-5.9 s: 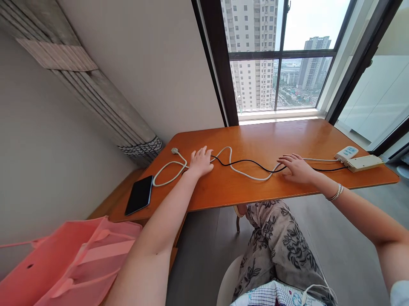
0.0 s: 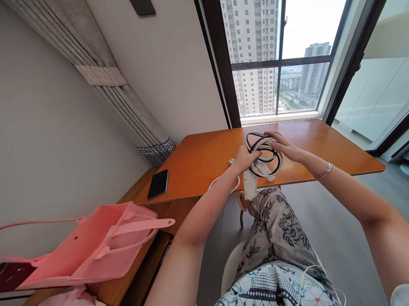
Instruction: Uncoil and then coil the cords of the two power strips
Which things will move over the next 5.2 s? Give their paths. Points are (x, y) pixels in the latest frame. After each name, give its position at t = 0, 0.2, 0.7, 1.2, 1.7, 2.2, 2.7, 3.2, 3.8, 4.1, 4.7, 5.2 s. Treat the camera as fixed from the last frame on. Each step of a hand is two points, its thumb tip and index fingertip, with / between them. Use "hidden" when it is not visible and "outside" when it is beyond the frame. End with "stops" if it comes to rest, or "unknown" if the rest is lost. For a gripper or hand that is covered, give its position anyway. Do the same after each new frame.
cream power strip with black cord: (250, 184) (247, 184) (251, 185) (256, 183) (251, 184) (252, 185) (252, 188) (254, 183) (258, 165) (267, 170) (259, 174) (248, 185)
white power strip with white cord: (266, 172) (264, 171) (268, 171) (268, 165) (271, 172) (276, 179) (276, 178) (275, 173) (281, 158) (287, 160) (280, 167) (269, 177)
left hand: (260, 153)/(258, 154) (259, 152)/(257, 154) (265, 153)/(262, 153) (262, 152)/(257, 150) (265, 150)/(257, 143) (264, 153)/(258, 145) (261, 148)/(259, 149) (261, 144)/(258, 146) (248, 151)/(251, 152) (244, 181)/(241, 176) (230, 136)/(229, 132) (259, 143)/(256, 134)
right hand: (265, 145)/(260, 136) (263, 153)/(259, 144) (265, 148)/(271, 143) (264, 146)/(274, 140) (266, 147)/(271, 140) (268, 152)/(264, 141) (265, 154)/(265, 140) (265, 153)/(263, 151) (283, 125)/(285, 124) (283, 130)/(283, 128) (272, 139)/(271, 137) (264, 141)/(264, 139)

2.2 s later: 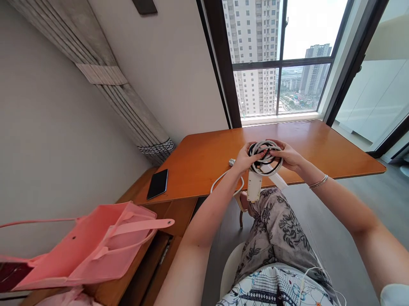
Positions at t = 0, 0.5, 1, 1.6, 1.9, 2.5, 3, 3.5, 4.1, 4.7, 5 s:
cream power strip with black cord: (254, 185) (254, 188) (255, 184) (260, 165) (269, 170) (261, 175) (250, 185) (247, 185) (252, 189) (255, 187) (250, 184)
white power strip with white cord: (277, 180) (278, 179) (277, 174) (283, 159) (289, 161) (282, 168) (271, 178) (267, 179) (270, 184) (270, 176) (267, 176)
left hand: (266, 154)/(259, 145) (263, 149)/(261, 150) (263, 145)/(259, 146) (250, 152)/(253, 152) (245, 182)/(241, 176) (231, 137)/(231, 132) (262, 143)/(258, 134) (265, 151)/(261, 140) (265, 153)/(261, 155) (252, 140)/(248, 145) (244, 135)/(243, 141)
right hand: (270, 153)/(265, 142) (267, 155)/(267, 141) (266, 153)/(265, 151) (286, 126)/(288, 125) (285, 131)/(285, 129) (275, 140)/(274, 138) (266, 142)/(266, 139) (263, 142)/(271, 136) (257, 153)/(261, 144) (270, 146)/(267, 139) (276, 147)/(271, 148)

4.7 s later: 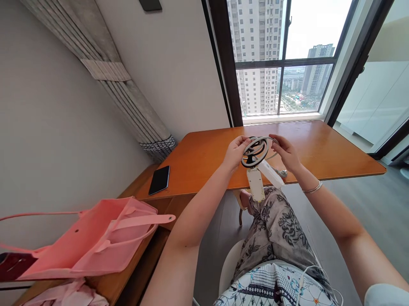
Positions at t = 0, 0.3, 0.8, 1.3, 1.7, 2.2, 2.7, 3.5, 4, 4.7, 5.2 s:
cream power strip with black cord: (256, 184) (251, 182) (241, 172) (225, 164) (217, 168) (210, 159) (207, 167) (196, 168) (190, 169) (178, 163) (178, 162)
white power strip with white cord: (271, 174) (268, 174) (254, 169) (237, 155) (228, 154) (215, 157) (219, 156) (211, 153) (208, 151) (193, 155) (195, 152)
left hand: (254, 138)/(250, 143) (246, 133)/(245, 139) (234, 116)/(235, 125) (227, 116)/(226, 120) (213, 129)/(214, 130) (213, 132)/(215, 138) (225, 156)/(209, 146) (212, 153)/(206, 152) (210, 158)/(203, 151) (208, 145)/(202, 138) (239, 148)/(238, 143)
right hand: (272, 145)/(269, 138) (277, 146)/(272, 146) (250, 171)/(249, 151) (236, 151)/(238, 149) (225, 162)/(238, 154) (213, 173)/(216, 162) (221, 164)/(223, 162) (225, 166)/(224, 161) (223, 169)/(222, 164) (223, 167)/(221, 161) (253, 138)/(251, 141)

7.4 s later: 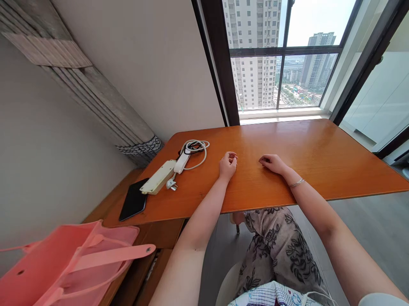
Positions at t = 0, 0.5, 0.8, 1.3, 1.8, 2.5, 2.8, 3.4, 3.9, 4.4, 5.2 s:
cream power strip with black cord: (158, 178) (158, 178) (158, 178) (158, 178) (158, 178) (158, 178) (158, 178) (158, 178) (158, 178) (154, 180) (214, 155)
white power strip with white cord: (181, 162) (181, 162) (181, 162) (181, 162) (181, 162) (181, 162) (181, 162) (181, 162) (181, 162) (183, 160) (235, 158)
left hand: (234, 158)/(235, 156) (235, 159)/(236, 156) (235, 159)/(236, 157) (236, 159)/(236, 157) (236, 160)/(237, 157) (237, 160)/(237, 158) (237, 160)/(237, 158) (237, 160)/(238, 158) (222, 154)/(219, 147) (189, 162)/(175, 159) (234, 163)/(235, 157)
right hand: (260, 161)/(259, 163) (260, 162)/(259, 163) (260, 162)/(258, 164) (260, 162)/(259, 164) (260, 162)/(258, 164) (261, 163)/(258, 164) (261, 163)/(258, 164) (260, 163)/(258, 164) (260, 163)/(258, 164) (260, 163)/(258, 164) (265, 150)/(264, 147)

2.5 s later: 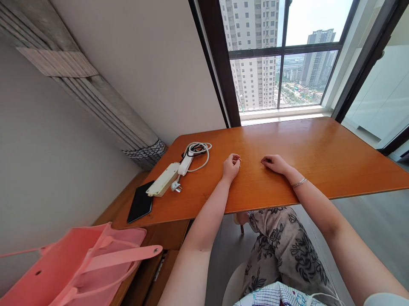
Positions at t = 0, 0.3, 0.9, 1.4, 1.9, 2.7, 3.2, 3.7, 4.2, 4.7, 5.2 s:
cream power strip with black cord: (164, 180) (164, 180) (164, 180) (164, 180) (159, 182) (216, 156) (226, 153) stops
white power strip with white cord: (185, 165) (185, 165) (185, 165) (185, 165) (186, 162) (237, 159) (243, 158) (243, 161) (241, 161) stops
left hand: (239, 160)/(239, 158) (239, 160)/(239, 158) (239, 161)/(240, 159) (224, 155)/(221, 148) (192, 164)/(179, 162) (236, 163)/(237, 158) (242, 163)/(242, 156) stops
right hand: (263, 163)/(260, 164) (263, 163)/(261, 164) (262, 163)/(261, 164) (262, 163)/(260, 164) (262, 163)/(260, 164) (266, 150)/(265, 147) (265, 157)/(262, 149) (267, 155)/(267, 148) (263, 165)/(262, 151) (270, 154)/(271, 147) (281, 147)/(280, 148)

